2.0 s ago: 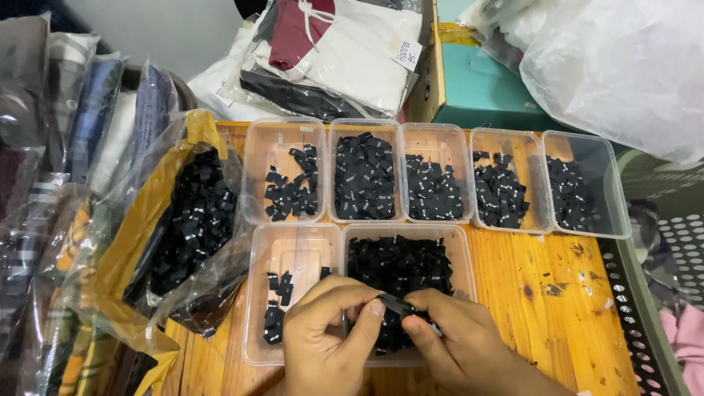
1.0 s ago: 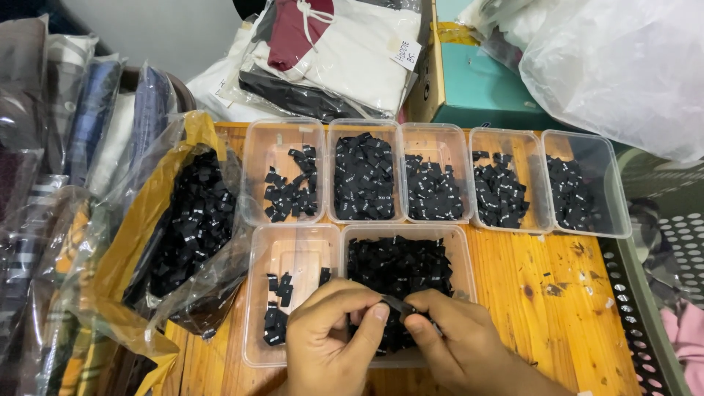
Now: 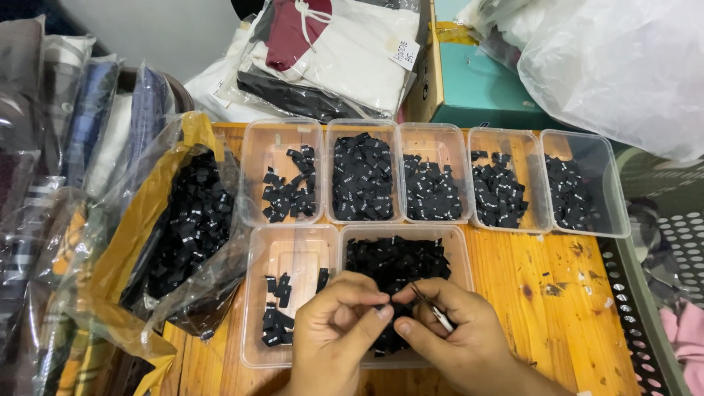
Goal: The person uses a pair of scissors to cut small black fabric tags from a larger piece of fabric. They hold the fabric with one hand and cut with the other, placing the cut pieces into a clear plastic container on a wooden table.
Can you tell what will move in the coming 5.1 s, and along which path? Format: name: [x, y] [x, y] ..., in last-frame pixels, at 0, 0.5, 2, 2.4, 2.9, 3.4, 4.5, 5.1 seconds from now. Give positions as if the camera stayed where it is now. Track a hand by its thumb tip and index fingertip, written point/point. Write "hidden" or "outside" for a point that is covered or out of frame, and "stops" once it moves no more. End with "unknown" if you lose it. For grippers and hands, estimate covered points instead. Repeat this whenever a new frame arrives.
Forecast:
small black thread snips: [432, 308] [432, 315] [435, 298] [394, 317] stops
small black fabric tag: [394, 305] [403, 308] [385, 298] [371, 297] [378, 305] stops
left hand: [388, 309]/[382, 301] [399, 312]/[405, 302] [385, 307]/[384, 300] [366, 302]/[370, 297] [372, 308]/[377, 303] stops
right hand: [399, 323]/[399, 300] [406, 323]/[407, 318] [440, 298]/[416, 304] [396, 332]/[375, 320] [398, 332]/[387, 333] stops

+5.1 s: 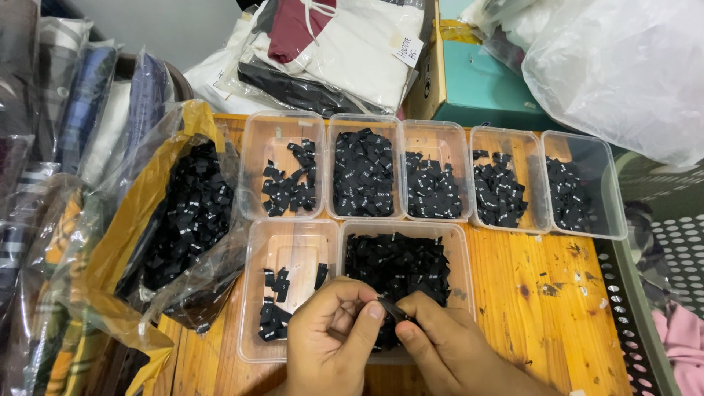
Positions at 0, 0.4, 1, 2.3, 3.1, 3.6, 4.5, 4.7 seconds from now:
small black thread snips: [399, 314] [410, 303] [403, 314] [433, 290] [414, 196] [483, 251] [374, 352] [371, 348]
small black fabric tag: [381, 299] [382, 296] [382, 303] [394, 305] hidden hidden hidden hidden
left hand: [376, 303]/[378, 303] [376, 299]/[377, 302] [378, 305]/[381, 307] [394, 313]/[381, 279] [305, 278]/[304, 261] [310, 287]/[309, 269] [255, 282]/[260, 268] [256, 279]/[267, 266]
right hand: [403, 325]/[394, 333] [417, 316]/[403, 324] [404, 325]/[395, 327] [407, 301]/[399, 298] [401, 201]/[402, 167] [471, 252]/[460, 231] [370, 344]/[345, 332] [385, 335]/[343, 328]

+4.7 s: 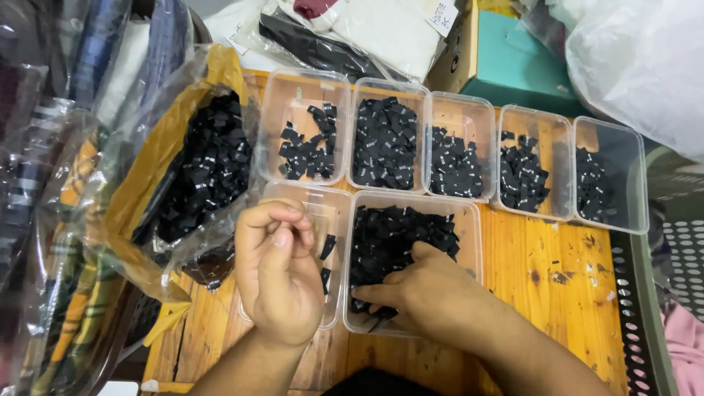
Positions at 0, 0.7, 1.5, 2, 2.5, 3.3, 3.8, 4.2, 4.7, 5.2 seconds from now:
small black thread snips: [384, 317] [433, 280] [487, 276] [480, 276] [454, 251] [411, 277] stops
small black fabric tag: hidden [394, 270] [423, 266] [427, 270] [395, 253] [393, 264] stops
left hand: [284, 236]/[295, 223] [381, 258]/[387, 248] [418, 280]/[419, 267] [426, 287]/[425, 251] [391, 260]/[394, 253] [390, 267]/[395, 265] stops
right hand: [399, 305]/[356, 295] [403, 279]/[395, 273] [441, 274]/[429, 259] [430, 272]/[430, 273] [469, 261]/[415, 249] [415, 292]/[397, 288] [412, 290]/[397, 287] [413, 290]/[397, 289] [412, 289]/[401, 294] [415, 289]/[403, 289]

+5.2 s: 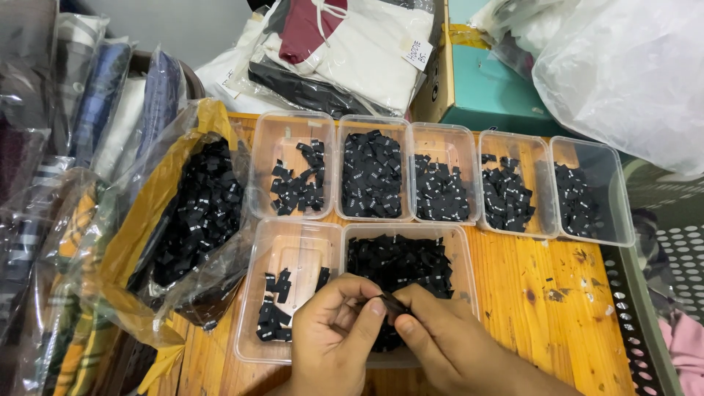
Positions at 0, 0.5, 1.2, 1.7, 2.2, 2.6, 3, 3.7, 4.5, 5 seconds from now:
small black thread snips: [399, 307] [397, 307] [440, 289] [442, 274] [451, 288] [440, 303] [444, 297] [449, 291] [428, 287] [399, 303]
small black fabric tag: [382, 298] [381, 297] [397, 300] [399, 293] [381, 322] [396, 316] [397, 313] [398, 302] [388, 292] [380, 292]
left hand: [378, 301]/[380, 297] [378, 301]/[380, 297] [396, 312]/[387, 283] [399, 314]/[386, 281] [374, 320]/[371, 294] [394, 323]/[390, 277] [398, 322]/[391, 276] [395, 310]/[401, 313] [384, 302]/[390, 295] [376, 299]/[383, 297]
right hand: [401, 320]/[392, 320] [398, 320]/[389, 320] [413, 300]/[404, 293] [417, 287]/[414, 290] [417, 303]/[410, 282] [404, 319]/[407, 316] [407, 312]/[410, 313] [413, 305]/[410, 301] [427, 296]/[400, 284] [404, 320]/[390, 316]

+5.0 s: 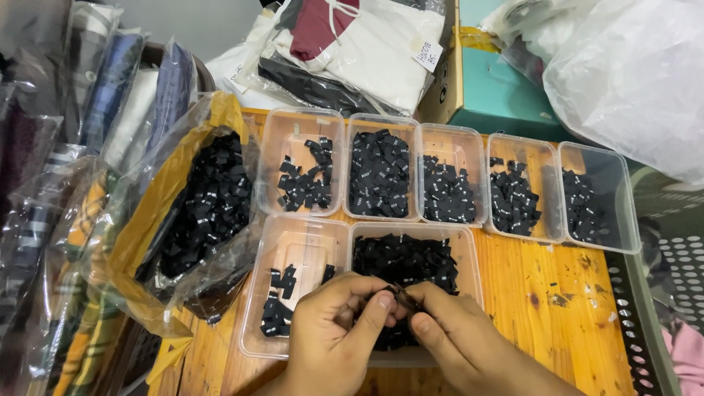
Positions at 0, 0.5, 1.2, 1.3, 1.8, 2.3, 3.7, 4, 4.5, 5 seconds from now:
small black thread snips: [409, 301] [408, 304] [407, 303] [408, 303] [407, 302] [408, 302] [427, 291] [446, 288] [473, 245] [467, 185]
small black fabric tag: [391, 289] [394, 293] [395, 293] [395, 293] [395, 293] [396, 293] [397, 291] [406, 296] [435, 238] [442, 206]
left hand: [387, 296]/[394, 294] [389, 297]/[395, 295] [392, 299]/[396, 296] [392, 299]/[396, 296] [393, 297]/[397, 298] [392, 297]/[397, 295] [392, 298]/[396, 293] [405, 307]/[407, 281] [382, 292]/[376, 257] [371, 289]/[374, 270]
right hand: [415, 318]/[398, 314] [412, 319]/[399, 318] [412, 316]/[402, 321] [411, 316]/[404, 323] [411, 316]/[402, 321] [413, 313]/[401, 323] [429, 294]/[413, 308] [419, 299]/[413, 294] [436, 248]/[433, 249] [440, 200]/[449, 211]

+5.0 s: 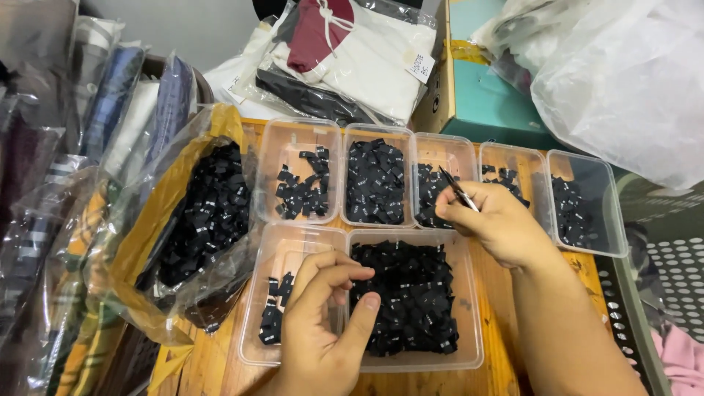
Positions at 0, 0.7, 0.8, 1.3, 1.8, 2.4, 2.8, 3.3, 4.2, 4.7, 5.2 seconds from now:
small black thread snips: [461, 192] [464, 211] [468, 235] [423, 309] [413, 302] [444, 282] [448, 274] [440, 288] [441, 287] stops
small black fabric tag: hidden hidden hidden hidden hidden [402, 293] [397, 280] [391, 297] [394, 306] [402, 300] [403, 300]
left hand: [371, 293]/[373, 275] [345, 288]/[340, 272] [338, 291]/[335, 272] [327, 295]/[331, 282] [338, 295]/[341, 282] [398, 305]/[396, 276] [384, 293]/[385, 276] [387, 302]/[382, 276] [394, 317]/[384, 283] [398, 305]/[402, 300] [395, 307]/[398, 302]
right hand: [435, 207]/[445, 217] [442, 212]/[433, 204] [444, 230]/[432, 225] [425, 319]/[405, 301] [406, 312]/[402, 296] [411, 299]/[415, 304] [415, 289]/[409, 289] [402, 305]/[403, 303] [400, 306]/[402, 304] [409, 300]/[413, 303] [411, 301]/[405, 287]

